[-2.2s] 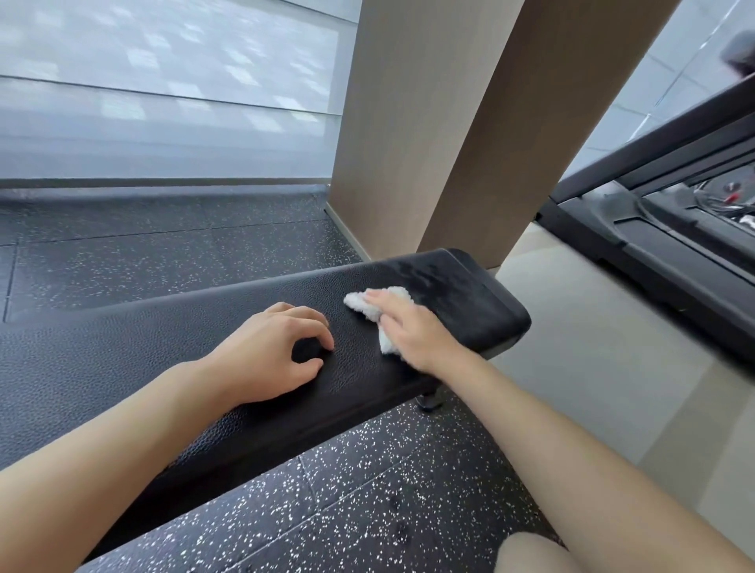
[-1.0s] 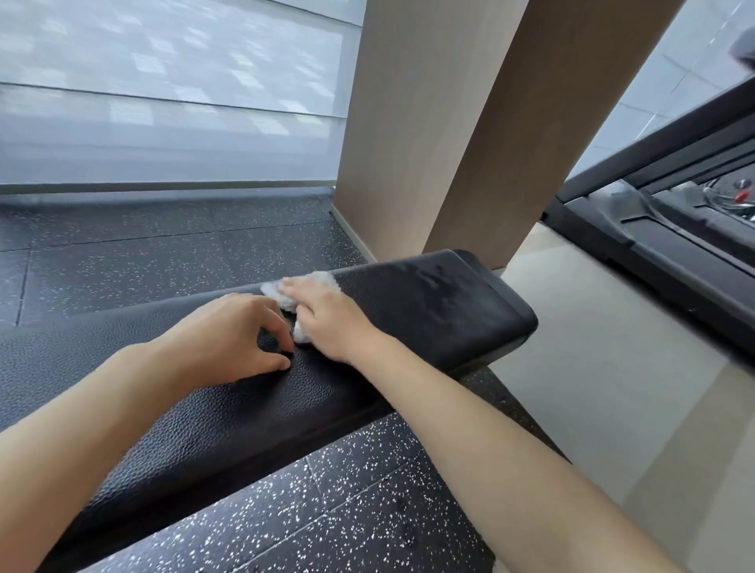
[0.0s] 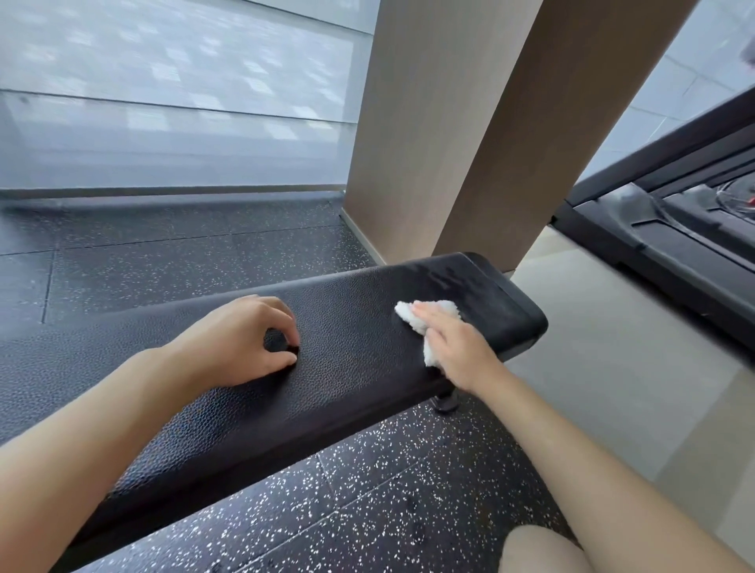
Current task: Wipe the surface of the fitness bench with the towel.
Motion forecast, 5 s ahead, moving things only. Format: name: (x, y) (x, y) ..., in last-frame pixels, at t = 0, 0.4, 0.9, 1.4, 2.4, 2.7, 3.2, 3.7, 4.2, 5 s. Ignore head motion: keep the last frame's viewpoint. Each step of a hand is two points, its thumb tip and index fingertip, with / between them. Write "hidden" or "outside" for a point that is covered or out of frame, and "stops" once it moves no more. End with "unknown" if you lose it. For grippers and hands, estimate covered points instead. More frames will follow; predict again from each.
small white towel: (427, 321) (322, 374) (370, 350) (383, 295) (46, 387) (203, 386) (1, 473) (446, 312) (445, 316) (472, 294)
left hand: (294, 361)/(296, 351) (300, 346)/(314, 337) (305, 348)/(320, 336) (302, 342)/(314, 330) outside (19, 387)/(29, 368) (69, 362)/(73, 347) (330, 362)/(344, 338) (409, 354)/(411, 335) (410, 326)/(415, 314)
right hand: (433, 330)/(413, 308) (331, 394)/(304, 367) (381, 363)/(357, 335) (384, 302)/(371, 282) (35, 424)/(25, 386) (219, 407)/(185, 371) outside (448, 321)/(429, 301) (454, 332)/(432, 312) (476, 297)/(464, 282)

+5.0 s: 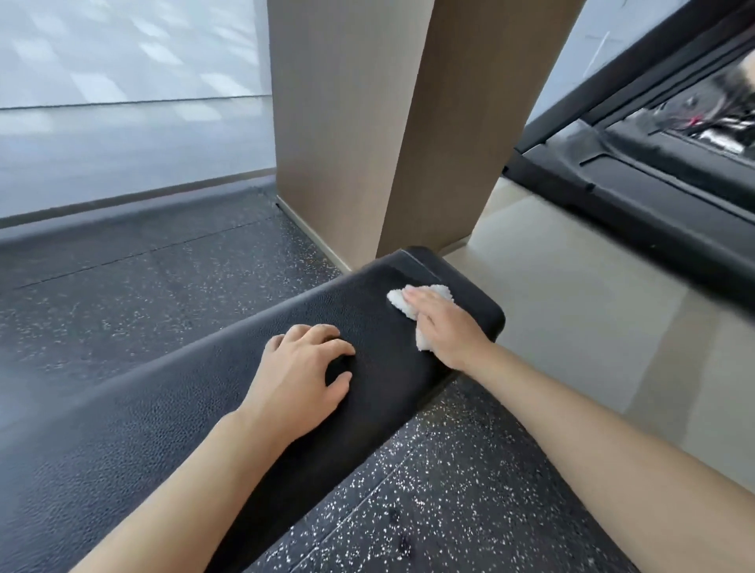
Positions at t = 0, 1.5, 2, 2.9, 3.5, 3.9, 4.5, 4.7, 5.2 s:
small white towel: (419, 306) (353, 287) (416, 273) (446, 320) (443, 317) (427, 278) (432, 271) (403, 254) (440, 276)
left hand: (347, 374)/(353, 352) (349, 377)/(356, 354) (391, 354)/(394, 334) (390, 349)/(393, 326) (391, 350)/(394, 327) (391, 351)/(395, 327) (407, 318)/(411, 305) stops
right hand: (423, 310)/(408, 291) (363, 302)/(338, 290) (419, 286)/(403, 272) (454, 329)/(430, 309) (450, 320)/(438, 300) (428, 281)/(429, 276) (436, 276)/(435, 272) (407, 250)/(399, 249) (446, 278)/(435, 274)

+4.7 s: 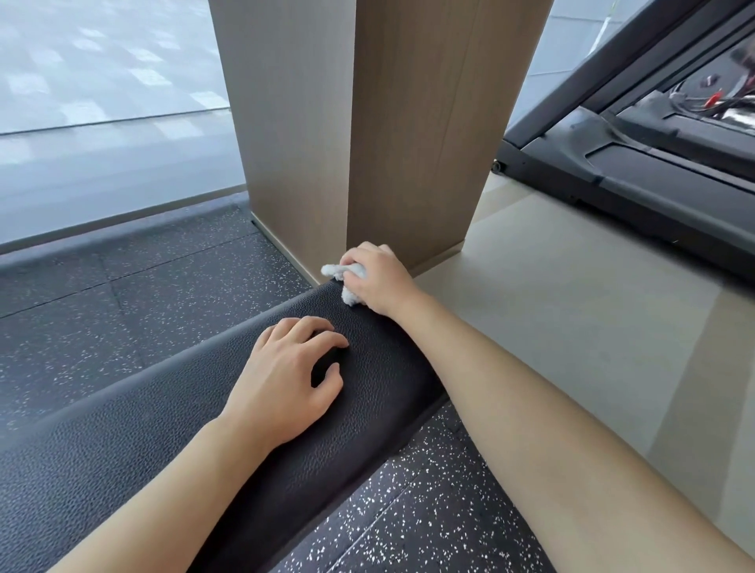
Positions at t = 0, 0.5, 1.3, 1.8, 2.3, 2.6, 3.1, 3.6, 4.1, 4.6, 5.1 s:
small white towel: (347, 279) (389, 304) (417, 314) (399, 340) (339, 293) (379, 347) (343, 317) (277, 325) (308, 336) (316, 364) (313, 357)
left hand: (333, 369)/(345, 349) (332, 368)/(344, 349) (335, 367)/(347, 348) (332, 369)/(346, 349) (332, 369)/(344, 347) (329, 369)/(343, 345) (324, 377)/(340, 355) (104, 551)/(138, 492) (48, 572)/(74, 534) (93, 529)/(129, 492) (134, 506)/(167, 480)
right hand: (350, 273)/(343, 272) (395, 307)/(384, 302) (422, 314)/(412, 309) (404, 353)/(393, 342) (354, 299)/(340, 292) (385, 363)/(373, 350) (359, 325)/(349, 315) (281, 337)/(278, 326) (316, 347)/(303, 329) (331, 377)/(311, 359) (328, 368)/(311, 356)

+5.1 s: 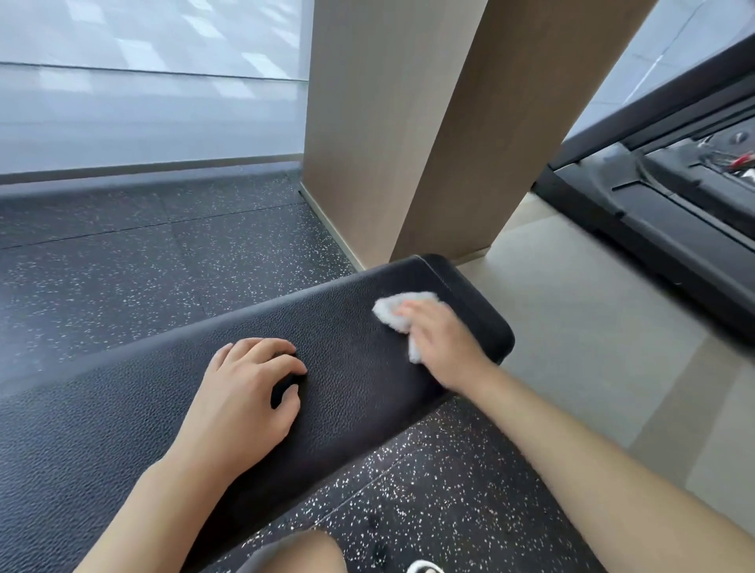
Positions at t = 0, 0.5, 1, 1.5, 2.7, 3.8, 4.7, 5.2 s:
small white towel: (403, 315) (394, 309) (348, 346) (389, 376) (31, 471) (110, 438) outside outside
left hand: (292, 391)/(303, 381) (296, 390)/(306, 381) (294, 392)/(298, 391) (294, 392)/(297, 392) outside outside outside outside
right hand: (417, 325)/(399, 315) (405, 323)/(386, 310) (365, 364)/(345, 351) (405, 399)/(379, 383) (55, 512)/(23, 480) (117, 484)/(93, 445) outside outside

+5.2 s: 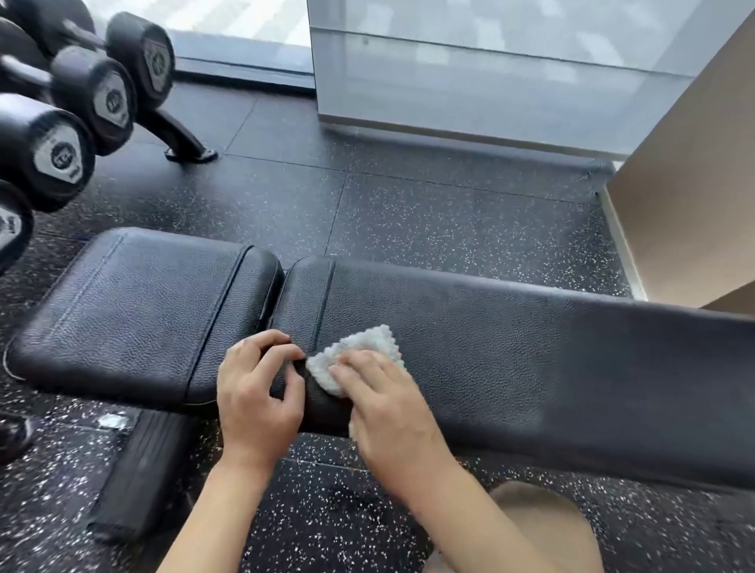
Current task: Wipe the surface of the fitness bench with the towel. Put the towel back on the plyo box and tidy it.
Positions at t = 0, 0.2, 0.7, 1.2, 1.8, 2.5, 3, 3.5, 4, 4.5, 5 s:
small white towel: (353, 360) (448, 310) (332, 328) (406, 351) outside hidden hidden hidden hidden hidden hidden
left hand: (287, 364)/(298, 356) (287, 363)/(298, 356) (280, 370)/(295, 353) (292, 369)/(303, 361) (394, 53)/(426, 12) unknown
right hand: (361, 404)/(340, 368) (451, 338)/(437, 310) (344, 363)/(320, 338) (418, 391)/(395, 366) outside unknown

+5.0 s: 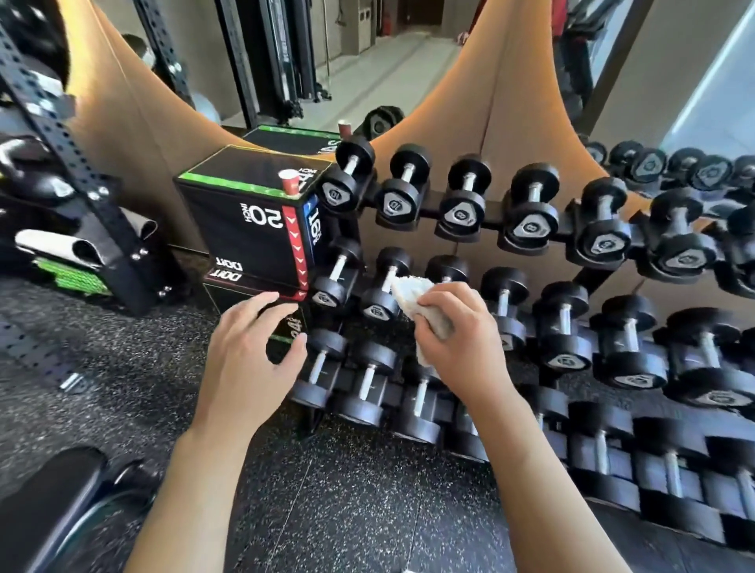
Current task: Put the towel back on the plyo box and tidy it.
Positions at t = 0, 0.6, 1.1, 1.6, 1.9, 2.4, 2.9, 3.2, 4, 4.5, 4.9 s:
small white towel: (421, 307) (372, 256) (240, 228) (142, 211) (148, 195) (184, 166) (185, 153) (166, 136) (184, 130) (227, 137) (243, 165)
left hand: (298, 339)/(293, 309) (264, 284)/(257, 262) (125, 251)/(122, 232) (30, 240)/(29, 225) (47, 218)/(45, 204) (111, 178)/(110, 168) (119, 158)/(121, 150) (102, 136)/(104, 128) (135, 127)/(139, 121) (184, 127)/(188, 123) (206, 144)/(212, 142)
right hand: (422, 319)/(421, 306) (374, 267)/(373, 256) (242, 236)/(241, 226) (145, 218)/(143, 210) (151, 202)/(148, 195) (189, 172)/(186, 165) (188, 159)/(186, 153) (167, 141)/(167, 135) (184, 135)/(184, 130) (228, 140)/(228, 136) (241, 169)/(244, 167)

